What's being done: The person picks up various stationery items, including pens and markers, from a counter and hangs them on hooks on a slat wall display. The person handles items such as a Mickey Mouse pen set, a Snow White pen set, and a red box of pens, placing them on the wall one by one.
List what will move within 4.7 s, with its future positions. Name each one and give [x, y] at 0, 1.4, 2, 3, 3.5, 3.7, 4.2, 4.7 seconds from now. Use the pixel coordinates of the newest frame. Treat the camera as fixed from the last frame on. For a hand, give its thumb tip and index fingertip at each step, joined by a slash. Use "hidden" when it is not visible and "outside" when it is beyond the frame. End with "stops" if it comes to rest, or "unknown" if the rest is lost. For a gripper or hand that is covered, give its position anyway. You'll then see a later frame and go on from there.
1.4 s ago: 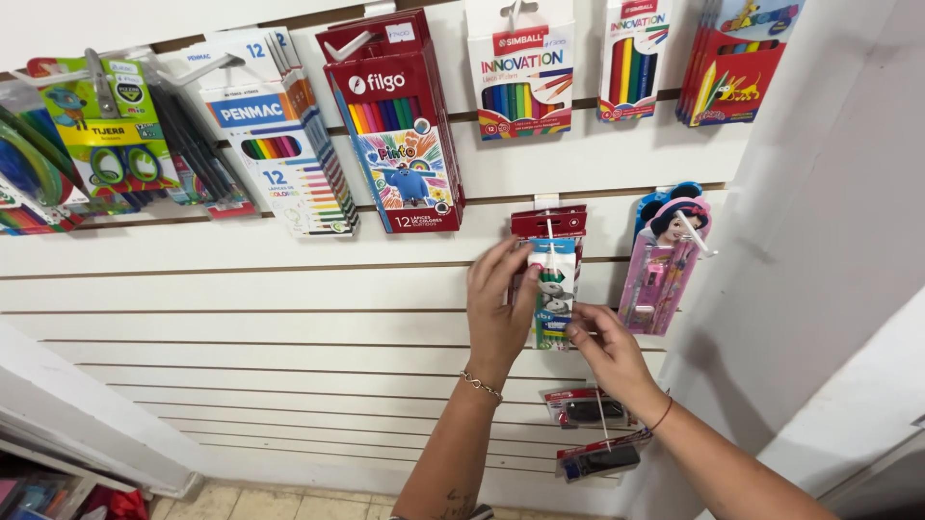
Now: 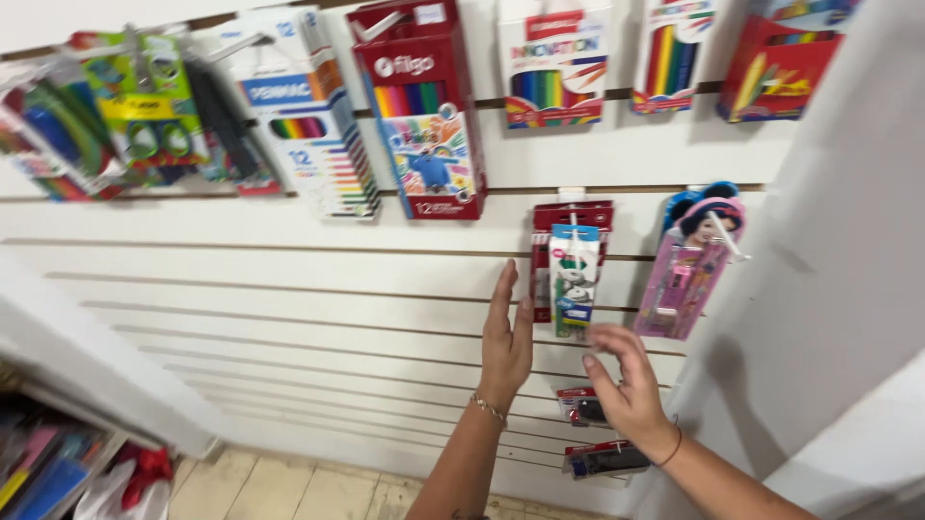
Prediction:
left hand: [525, 303]/[510, 265] outside unknown
right hand: [587, 360]/[587, 336] outside unknown

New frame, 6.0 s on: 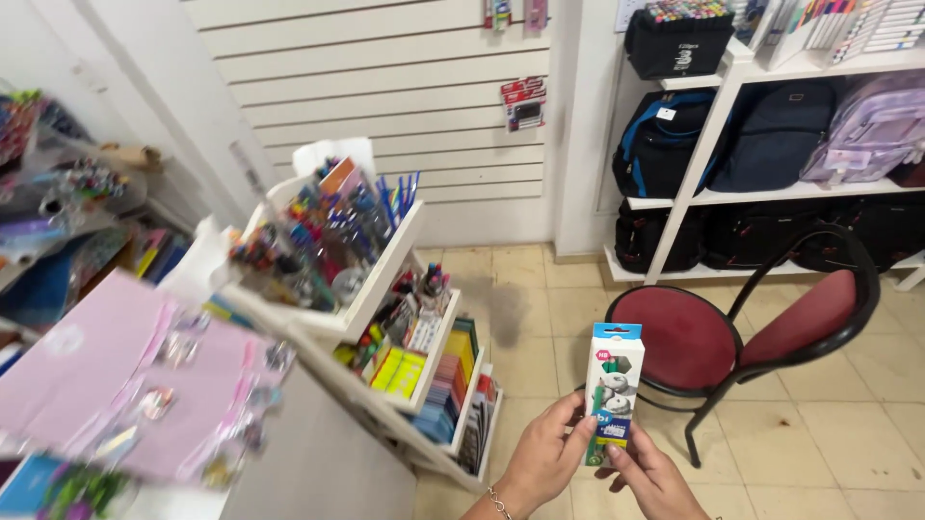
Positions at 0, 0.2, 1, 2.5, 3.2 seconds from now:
white and blue box of green pencils: [613, 393] [585, 307] [575, 120] [523, 28] [506, 3]
left hand: [593, 416]/[596, 395] [571, 318]/[575, 303] [563, 130]/[563, 125] [516, 31]/[516, 28] [500, 5]/[501, 2]
right hand: [612, 445]/[603, 416] [588, 355]/[581, 338] [576, 158]/[574, 150] [527, 54]/[524, 53] [511, 26]/[508, 24]

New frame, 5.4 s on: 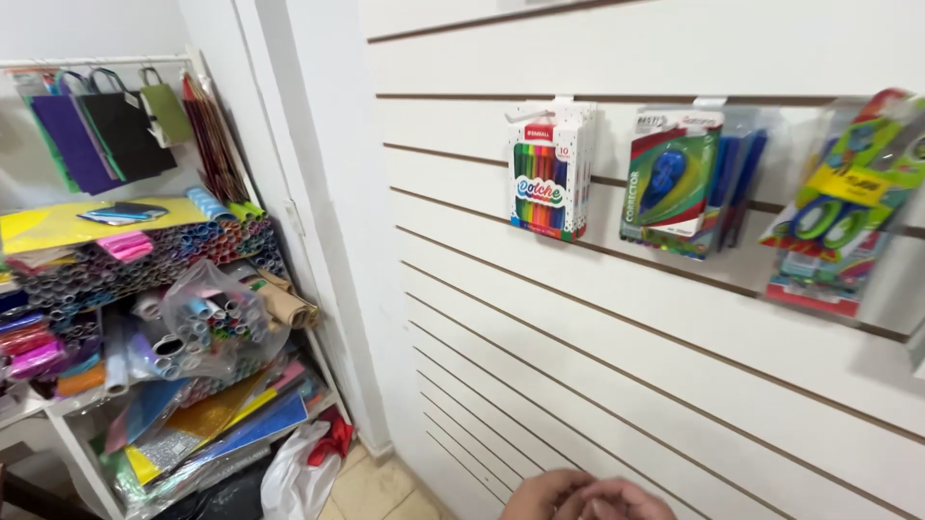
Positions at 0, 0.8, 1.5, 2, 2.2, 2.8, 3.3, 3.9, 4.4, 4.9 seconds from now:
left hand: [587, 499]/[596, 495] [484, 271]/[492, 265] [536, 6]/[558, 7] outside outside/[535, 0] outside outside/[544, 5] outside outside/[549, 3] [557, 9]/[553, 7]

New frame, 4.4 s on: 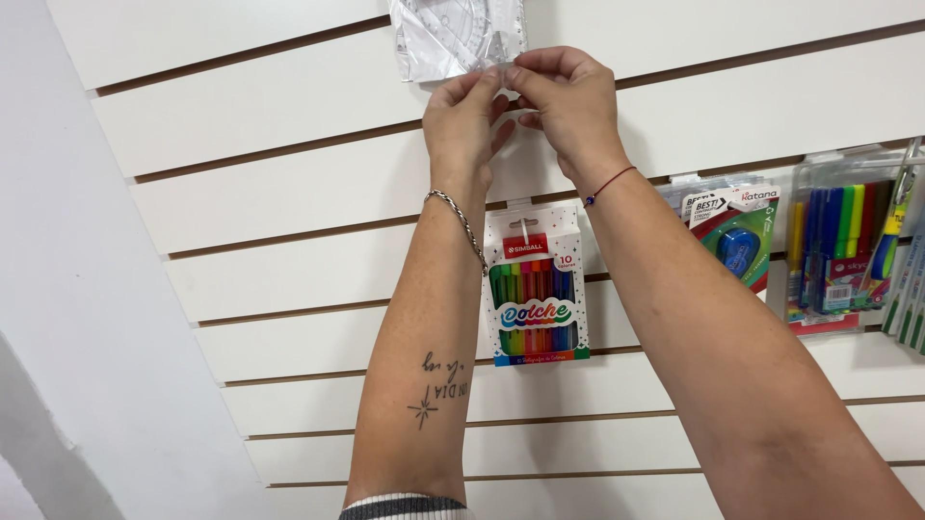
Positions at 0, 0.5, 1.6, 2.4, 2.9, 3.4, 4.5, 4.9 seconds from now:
left hand: [495, 65]/[482, 77] [504, 81]/[475, 83] [447, 55]/[465, 63] [453, 69]/[466, 73] [460, 68]/[469, 67] [458, 51]/[463, 70] [466, 62]/[474, 64] [482, 42]/[467, 63]
right hand: [506, 67]/[517, 65] [514, 66]/[520, 67] [516, 86]/[517, 87] [530, 65]/[523, 82] [511, 83]/[514, 73] [511, 100]/[506, 74] [539, 37]/[529, 50] [521, 53]/[521, 49]

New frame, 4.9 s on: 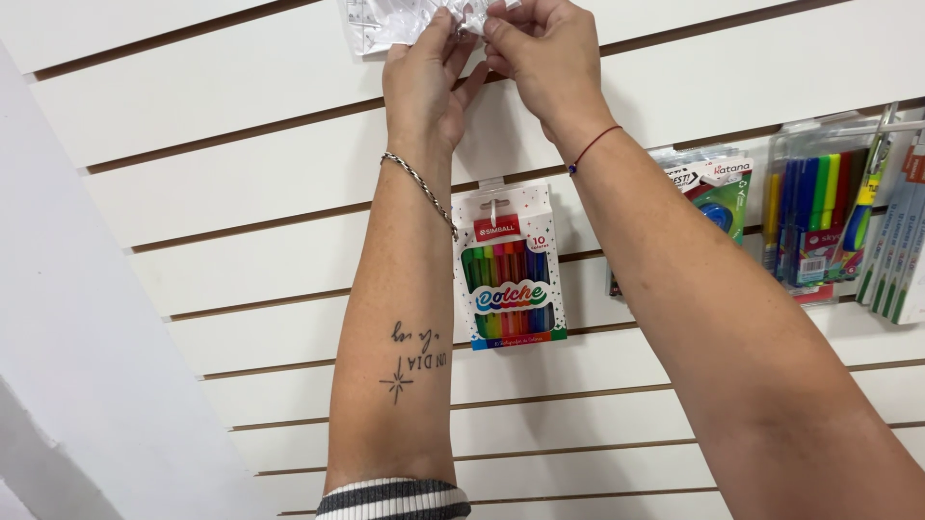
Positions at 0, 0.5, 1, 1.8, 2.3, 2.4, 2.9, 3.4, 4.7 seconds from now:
left hand: [445, 10]/[432, 34] [450, 11]/[436, 32] [456, 25]/[438, 45] outside outside outside unknown
right hand: [488, 22]/[488, 17] [484, 25]/[500, 18] [493, 34]/[518, 18] [681, 512]/[669, 479] outside outside unknown

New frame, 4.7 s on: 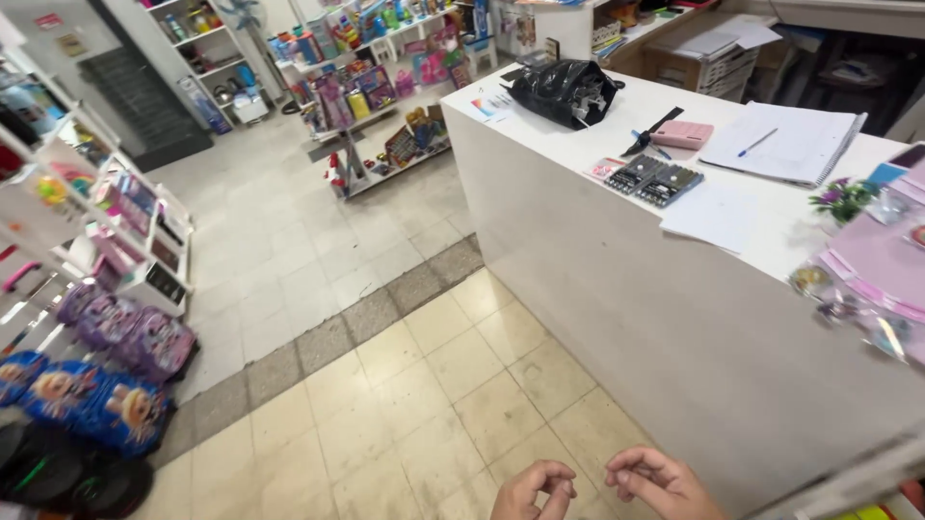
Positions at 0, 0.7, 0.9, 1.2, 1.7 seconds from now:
left hand: [566, 480]/[573, 478] [503, 213]/[509, 215] [498, 173]/[503, 175] [524, 136]/[529, 136] [549, 105]/[553, 107]
right hand: [620, 471]/[611, 467] [527, 220]/[522, 221] [526, 181]/[522, 181] [552, 143]/[551, 142] [590, 106]/[593, 103]

